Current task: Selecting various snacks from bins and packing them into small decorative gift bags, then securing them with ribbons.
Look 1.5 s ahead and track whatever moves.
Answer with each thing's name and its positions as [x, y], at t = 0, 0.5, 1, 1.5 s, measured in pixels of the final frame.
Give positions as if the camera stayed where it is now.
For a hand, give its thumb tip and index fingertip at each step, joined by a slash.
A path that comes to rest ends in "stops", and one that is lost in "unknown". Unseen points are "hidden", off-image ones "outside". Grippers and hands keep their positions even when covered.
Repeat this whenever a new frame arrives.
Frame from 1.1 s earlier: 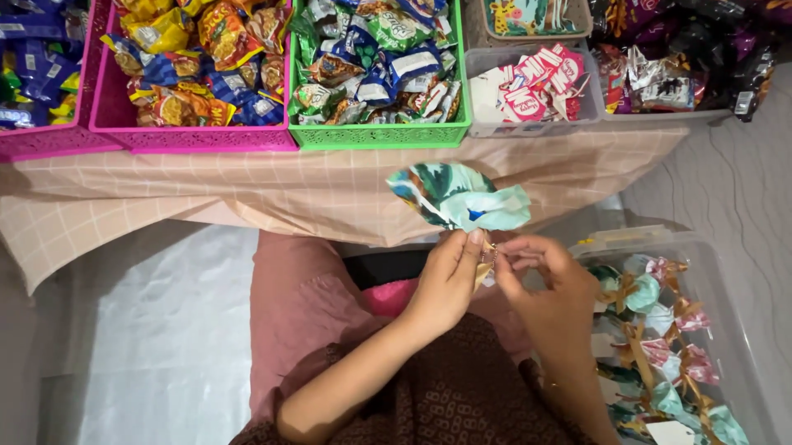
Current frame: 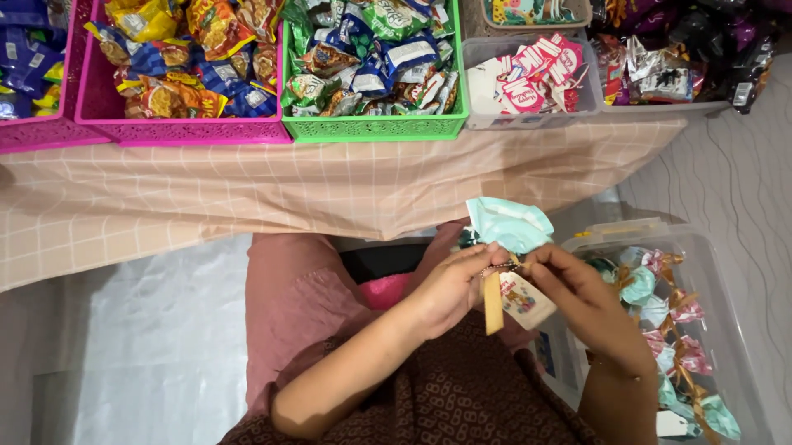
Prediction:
mint green patterned gift bag: [505, 230] [512, 237] [516, 252] [521, 249]
gold ribbon with gift tag: [507, 284] [511, 286] [537, 273] [532, 273]
left hand: [490, 247]/[502, 264] [498, 263]/[515, 270] [496, 283]/[495, 296] [522, 291]/[528, 287]
right hand: [537, 271]/[522, 276] [554, 267]/[539, 274] [569, 280]/[556, 283] [540, 285]/[538, 274]

